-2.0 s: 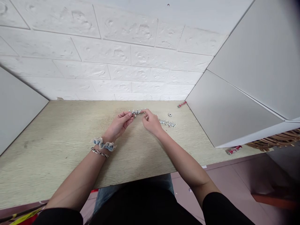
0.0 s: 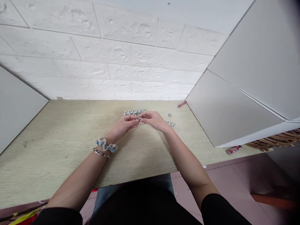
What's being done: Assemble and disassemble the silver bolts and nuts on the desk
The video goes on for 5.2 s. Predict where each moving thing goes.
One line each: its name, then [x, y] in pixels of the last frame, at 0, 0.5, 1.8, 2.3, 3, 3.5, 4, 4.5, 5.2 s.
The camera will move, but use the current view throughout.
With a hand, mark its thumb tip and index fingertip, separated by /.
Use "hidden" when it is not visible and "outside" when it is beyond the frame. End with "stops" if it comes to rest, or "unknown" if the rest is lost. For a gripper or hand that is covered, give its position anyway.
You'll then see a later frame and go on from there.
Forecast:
silver nut: [141, 119] [155, 108] [155, 114] stops
silver washer: [136, 118] [135, 118] [136, 118] [137, 118] [137, 121] [142, 114] [170, 113] stops
left hand: [139, 121]/[138, 119] [136, 117]/[136, 117] [136, 118]/[137, 118] [136, 118]/[137, 117] [137, 120]/[136, 119] [135, 117]/[133, 117] stops
right hand: [140, 121]/[138, 118] [154, 109]/[154, 105] [159, 116]/[153, 112] [154, 112]/[151, 108] [136, 123]/[134, 119] [142, 115]/[142, 111] [171, 112]/[170, 109] [171, 114]/[169, 110] [169, 115]/[168, 111]

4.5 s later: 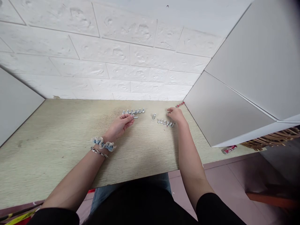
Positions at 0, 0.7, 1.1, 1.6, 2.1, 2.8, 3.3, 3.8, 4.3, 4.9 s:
silver bolt: [135, 117] [135, 118] [136, 117] [136, 118] [136, 118] [137, 121] [140, 120] [180, 129] [175, 125] [175, 125]
left hand: [133, 117]/[131, 117] [133, 117]/[132, 118] [134, 117]/[132, 118] [133, 117]/[131, 117] [133, 117]/[132, 117] [137, 121]/[138, 119] [138, 120]/[139, 120] [141, 126]/[142, 128] stops
right hand: [169, 115]/[167, 110] [167, 115]/[166, 111] [167, 115]/[166, 113] [168, 115]/[166, 114] [168, 115]/[166, 114] [135, 122]/[134, 120] [142, 119]/[141, 121] [182, 128]/[180, 130] [178, 128]/[174, 124] [178, 128]/[173, 123]

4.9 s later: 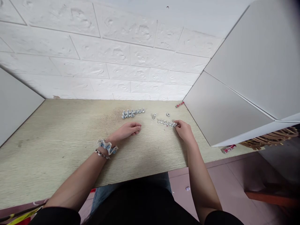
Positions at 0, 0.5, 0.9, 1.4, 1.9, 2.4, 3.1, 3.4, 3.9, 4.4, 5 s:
silver bolt: [133, 115] [133, 115] [133, 115] [133, 115] [132, 115] [135, 118] [137, 120] [138, 122] [134, 121] [138, 124] [132, 121]
left hand: [142, 128]/[142, 128] [142, 128]/[142, 128] [142, 128]/[143, 129] [142, 129]/[141, 132] [141, 130]/[140, 132] [136, 118]/[137, 120] [138, 119]/[138, 122] [139, 120]/[139, 123] [137, 118]/[136, 121] [140, 121]/[140, 122] [134, 117]/[136, 112]
right hand: [178, 127]/[173, 123] [177, 127]/[173, 123] [165, 117]/[164, 112] [133, 115]/[131, 114] [133, 117]/[133, 117] [136, 119]/[135, 120] [134, 121]/[135, 122] [133, 124]/[133, 121] [143, 116]/[139, 112] [132, 126]/[132, 114] [148, 118]/[142, 110]

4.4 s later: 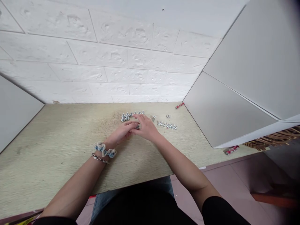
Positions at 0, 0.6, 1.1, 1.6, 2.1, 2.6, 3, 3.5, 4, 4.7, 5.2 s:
silver bolt: [137, 127] [131, 124] [138, 127] [133, 125] [138, 128] [132, 123] [137, 125] [133, 124] [136, 123] [136, 123] [135, 126]
silver nut: [138, 127] [133, 124] [133, 124] [134, 125] [134, 124] [133, 123] [137, 125] [135, 122] stops
left hand: [139, 124]/[140, 125] [133, 120]/[135, 115] [140, 127]/[142, 119] [134, 121]/[130, 111] [141, 126]/[140, 117] [132, 120]/[130, 111] [138, 124]/[139, 121] [135, 124]/[139, 117] [138, 125]/[139, 125] [139, 125]/[139, 127] [139, 127]/[140, 128]
right hand: [132, 130]/[131, 117] [148, 121]/[141, 113] [134, 129]/[132, 114] [149, 120]/[145, 110] [133, 130]/[132, 114] [145, 122]/[140, 110] [132, 126]/[135, 123] [134, 122]/[134, 120] [137, 122]/[132, 122] [137, 121]/[139, 112] [132, 125]/[142, 129]

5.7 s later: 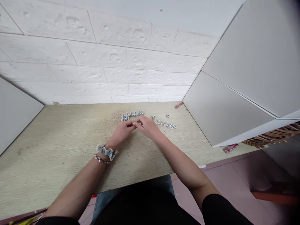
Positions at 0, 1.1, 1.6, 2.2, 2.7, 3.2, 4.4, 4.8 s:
silver nut: [137, 122] [168, 104] [166, 112] [154, 114] [154, 115] stops
left hand: [137, 125]/[138, 128] [139, 126]/[138, 129] [140, 127]/[138, 129] [140, 127]/[138, 130] [140, 127]/[139, 129] [139, 125]/[139, 126] [138, 122]/[136, 118] [138, 122]/[137, 119]
right hand: [134, 123]/[137, 124] [168, 105]/[166, 104] [168, 113]/[164, 111] [157, 116]/[151, 113] [157, 117]/[151, 113] [153, 115]/[150, 111] [133, 127]/[134, 125] [133, 127]/[135, 126]

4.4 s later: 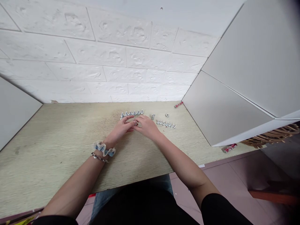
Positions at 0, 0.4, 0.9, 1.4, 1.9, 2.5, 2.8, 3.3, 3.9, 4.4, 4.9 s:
silver washer: [136, 123] [136, 124] [137, 125] [138, 126] [170, 107] [166, 114] stops
left hand: [137, 121]/[135, 117] [138, 121]/[136, 118] [139, 124]/[140, 126] [138, 123]/[137, 129] [138, 121]/[139, 127] [138, 121]/[138, 127] [138, 121]/[139, 127] [138, 121]/[139, 127] [135, 117]/[138, 125] [131, 116]/[141, 126] [133, 117]/[143, 124]
right hand: [132, 126]/[134, 124] [132, 126]/[135, 125] [134, 128]/[131, 124] [136, 126]/[133, 125] [169, 109]/[169, 104] [168, 115]/[167, 114] [168, 116]/[167, 114] [168, 116]/[167, 114] [149, 113]/[149, 114] [136, 129]/[137, 130] [141, 126]/[142, 128]

